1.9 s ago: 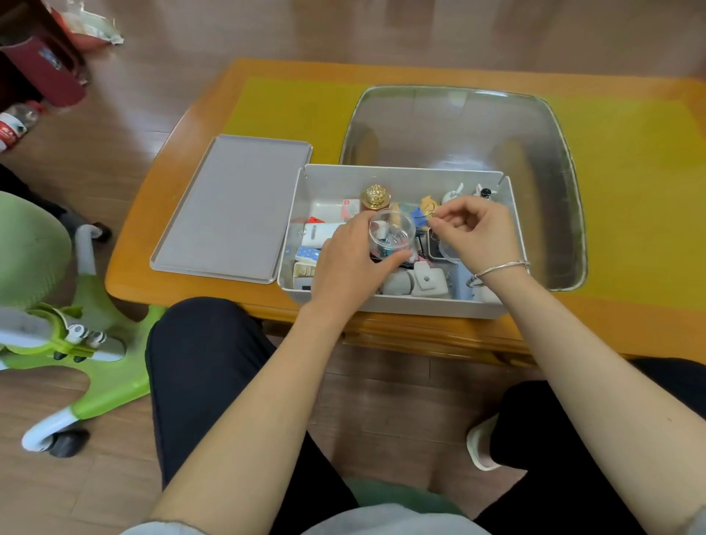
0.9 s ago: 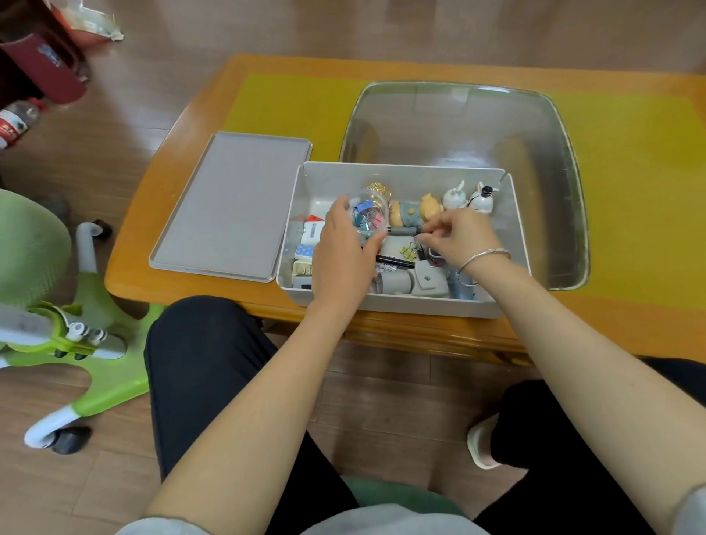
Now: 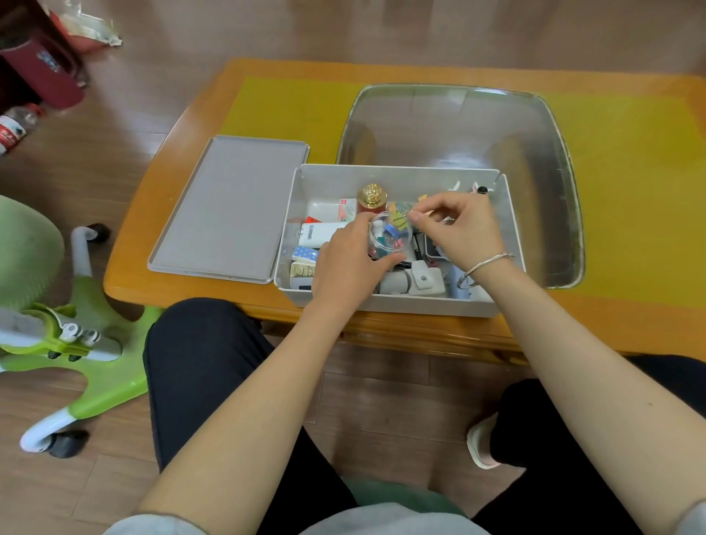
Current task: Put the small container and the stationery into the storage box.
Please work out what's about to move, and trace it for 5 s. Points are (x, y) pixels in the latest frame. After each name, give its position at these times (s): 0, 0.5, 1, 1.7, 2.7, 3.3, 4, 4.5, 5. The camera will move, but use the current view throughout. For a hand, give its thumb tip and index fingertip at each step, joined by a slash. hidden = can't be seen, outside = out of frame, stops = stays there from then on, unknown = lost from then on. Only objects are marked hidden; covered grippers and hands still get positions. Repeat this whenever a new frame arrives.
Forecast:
small clear round container: (389, 235) (395, 242) (362, 213) (358, 211) (369, 215) (385, 223) (395, 239) (387, 233) (389, 233)
yellow binder clip: (399, 220) (393, 233) (358, 211) (354, 205) (365, 213) (397, 227) (406, 240) (398, 236) (399, 234)
teal binder clip: hidden hidden hidden hidden (444, 286) (426, 223) (398, 224) (382, 231) (382, 233)
pink binder clip: hidden hidden hidden (433, 252) (445, 264) (450, 212) (422, 215) (439, 207) (428, 209)
left hand: (405, 252)/(377, 216) (414, 255)/(388, 224) (380, 220)/(340, 199) (373, 224)/(338, 193) (386, 226)/(347, 199) (392, 248)/(375, 200) (411, 256)/(390, 210) (400, 253)/(378, 216) (405, 245)/(373, 223)
right hand: (411, 212)/(411, 212) (399, 229)/(399, 214) (439, 258)/(420, 258) (431, 255)/(428, 256) (446, 268)/(441, 266) (434, 217)/(440, 209) (405, 220)/(411, 212) (419, 208)/(428, 187) (424, 207)/(418, 195)

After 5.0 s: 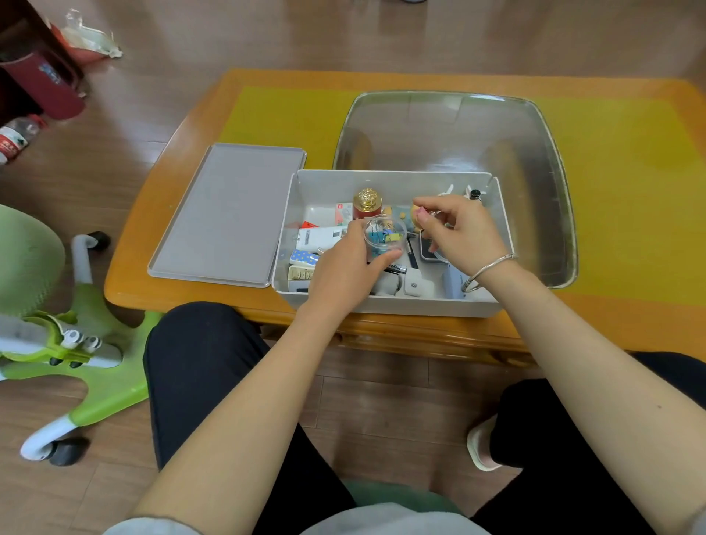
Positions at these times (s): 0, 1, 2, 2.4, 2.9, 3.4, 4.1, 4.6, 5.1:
pink binder clip: (421, 212) (385, 228) (393, 220) (384, 226) (386, 227) (393, 231) (392, 230) (386, 234) (385, 229)
left hand: (400, 247)/(369, 227) (406, 255)/(376, 220) (401, 257)/(375, 216) (397, 253)/(372, 217) (402, 255)/(377, 215) (403, 256)/(380, 218) (405, 261)/(385, 214) stops
right hand: (418, 210)/(412, 199) (392, 230)/(387, 224) (394, 223)/(393, 225) (384, 231)/(380, 229) (394, 227)/(387, 220) (403, 228)/(391, 215) (398, 220)/(398, 217) (398, 223)/(382, 213) (469, 203)/(450, 197)

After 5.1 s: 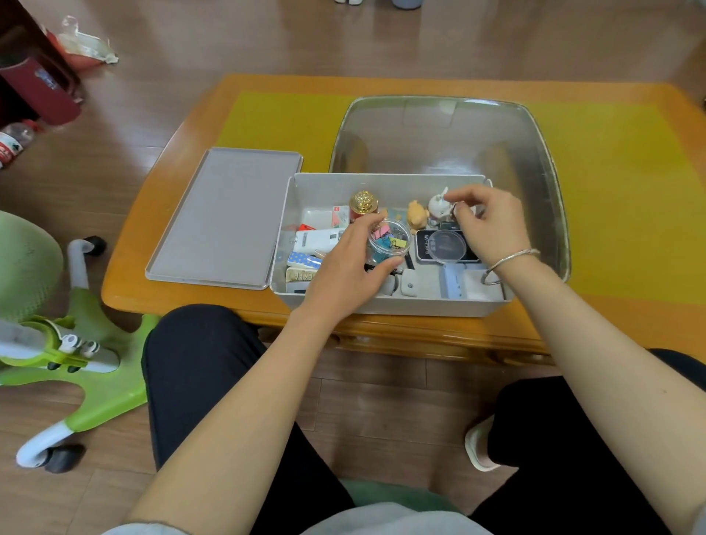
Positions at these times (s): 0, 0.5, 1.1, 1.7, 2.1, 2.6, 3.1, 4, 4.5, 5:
small clear round container: (388, 242) (385, 241) (385, 237) (383, 236) (380, 228) (386, 226) (392, 222) (393, 228) (380, 219) (377, 219)
translucent round lid: (446, 246) (437, 240) (427, 198) (388, 222) (381, 223) (386, 221) (391, 217) (393, 224) (380, 214) (376, 216)
left hand: (398, 257)/(381, 214) (400, 261)/(378, 231) (399, 256)/(373, 216) (395, 254)/(372, 221) (383, 238)/(372, 207) (371, 218)/(375, 225) (379, 215)/(383, 224) (379, 211)/(391, 226) (369, 204)/(381, 225) (384, 228)/(378, 230)
right hand: (463, 204)/(444, 198) (422, 257)/(446, 229) (431, 198)/(439, 182) (393, 219)/(388, 216) (384, 218)/(381, 227) (392, 212)/(386, 220) (400, 201)/(392, 226) (402, 204)/(395, 225) (395, 211)/(387, 227) (393, 210)/(384, 232)

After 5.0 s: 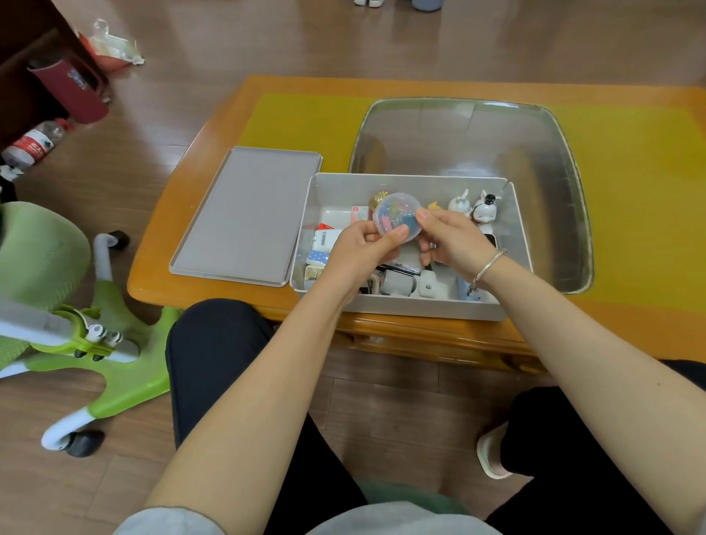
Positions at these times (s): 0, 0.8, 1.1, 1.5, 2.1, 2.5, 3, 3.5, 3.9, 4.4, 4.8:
small clear round container: (398, 220) (344, 190) (335, 206) (335, 215) (336, 210) (341, 218) (338, 215) stops
translucent round lid: (398, 216) (342, 187) (333, 202) (333, 211) stops
white remote control: (325, 240) (365, 236) (364, 240) (363, 247) (360, 247) (360, 247) (360, 247) (362, 247) (360, 248) (366, 250) (371, 252)
left hand: (405, 228)/(399, 231) (381, 235)/(349, 213) (387, 250)/(346, 229) (383, 258)/(347, 229) (340, 233)/(330, 197) (330, 219)/(333, 201) (352, 225)/(329, 204) (346, 229)/(334, 216) (351, 241)/(338, 213) stops
right hand: (414, 211)/(405, 232) (351, 176)/(353, 179) (339, 191)/(342, 190) (343, 207)/(341, 193) (352, 208)/(338, 195) (374, 218)/(355, 211) (373, 238)/(361, 232) (385, 232)/(368, 229) (377, 233)/(359, 226) (395, 233)/(385, 233) (410, 251)/(405, 239)

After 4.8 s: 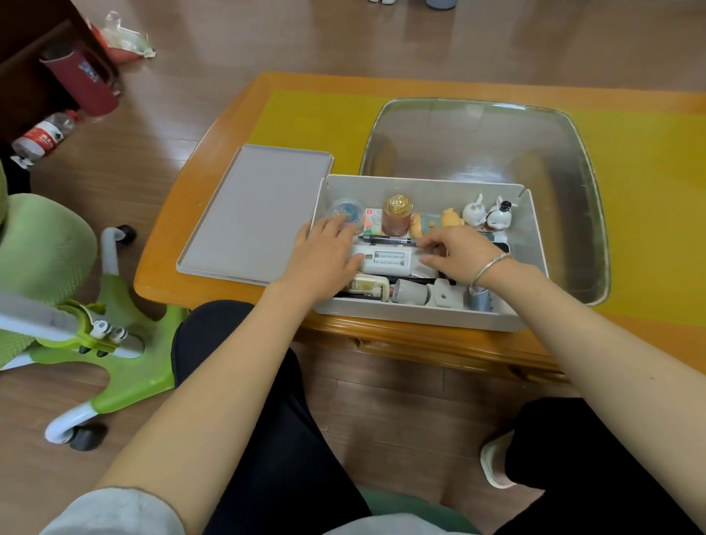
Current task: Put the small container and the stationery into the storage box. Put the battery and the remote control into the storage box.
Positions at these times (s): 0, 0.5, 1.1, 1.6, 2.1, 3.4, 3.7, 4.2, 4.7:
gray and white gadget: (428, 293) (428, 293) (421, 292) (445, 238) (479, 252) (493, 255) stops
cream rectangular hair clip: (364, 287) (364, 287) (364, 287) (364, 285) (379, 269) (490, 232) (504, 229) (488, 228) (480, 233)
slim pale pink stick: (350, 269) (350, 269) (350, 269) (373, 275) (397, 282) (529, 199) (524, 203) (501, 205) (402, 292)
left hand: (359, 249)/(355, 217) (310, 248)/(317, 214) (324, 242)/(326, 226) (362, 287)/(370, 261) (370, 278)/(378, 262) (457, 239)/(452, 213) (457, 233)/(477, 215) (433, 250)/(450, 225) (361, 271)/(363, 238)
right hand: (421, 257)/(417, 245) (403, 272)/(400, 241) (425, 302)/(416, 279) (444, 260)/(447, 239) (513, 250)/(482, 247) (537, 211)/(530, 206) (530, 214)/(524, 205) (505, 220)/(503, 220) (415, 298)/(417, 291)

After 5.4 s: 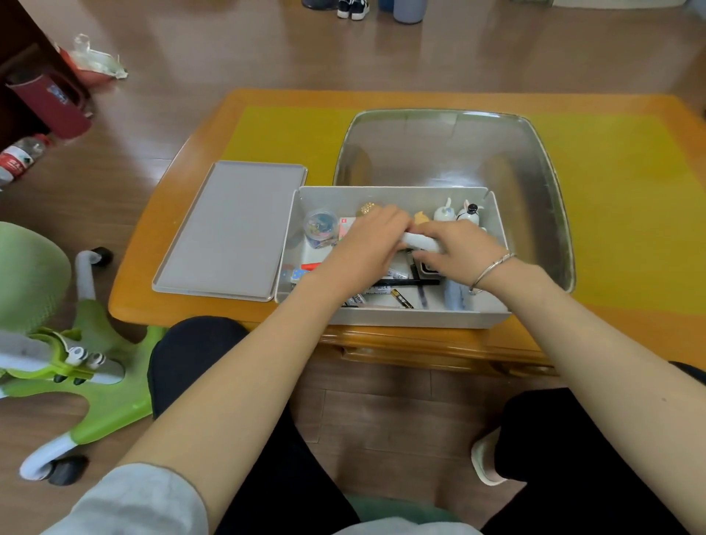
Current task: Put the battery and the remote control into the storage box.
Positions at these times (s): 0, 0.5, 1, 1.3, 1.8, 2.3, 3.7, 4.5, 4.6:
white remote control: (414, 240) (461, 226) (467, 221) (466, 221) (489, 227) stops
gray case with black label: hidden hidden hidden hidden hidden (338, 305) (361, 289) (509, 200) (507, 202)
blue patterned eraser: (299, 276) (299, 276) (299, 276) (299, 276) (299, 276) (324, 275) (337, 253) (436, 193) (435, 199)
gray storage box: (394, 256) (394, 256) (394, 256) (393, 256) (417, 250) stops
red pen: (312, 266) (312, 266) (312, 266) (312, 266) (312, 266) (363, 262) (379, 265) stops
left hand: (396, 239)/(405, 230) (400, 269)/(401, 243) (293, 248)/(289, 212) (296, 262)/(291, 216) (321, 259)/(305, 216) (351, 293)/(345, 250) (335, 259)/(337, 253) (398, 202)/(411, 188) (399, 206)/(410, 201)
right hand: (414, 250)/(405, 231) (459, 242)/(474, 205) (454, 243)/(462, 208) (446, 245)/(457, 206) (377, 300)/(378, 290) (394, 291)/(410, 288) (373, 290)/(379, 284) (510, 212)/(525, 198) (508, 216)/(522, 199)

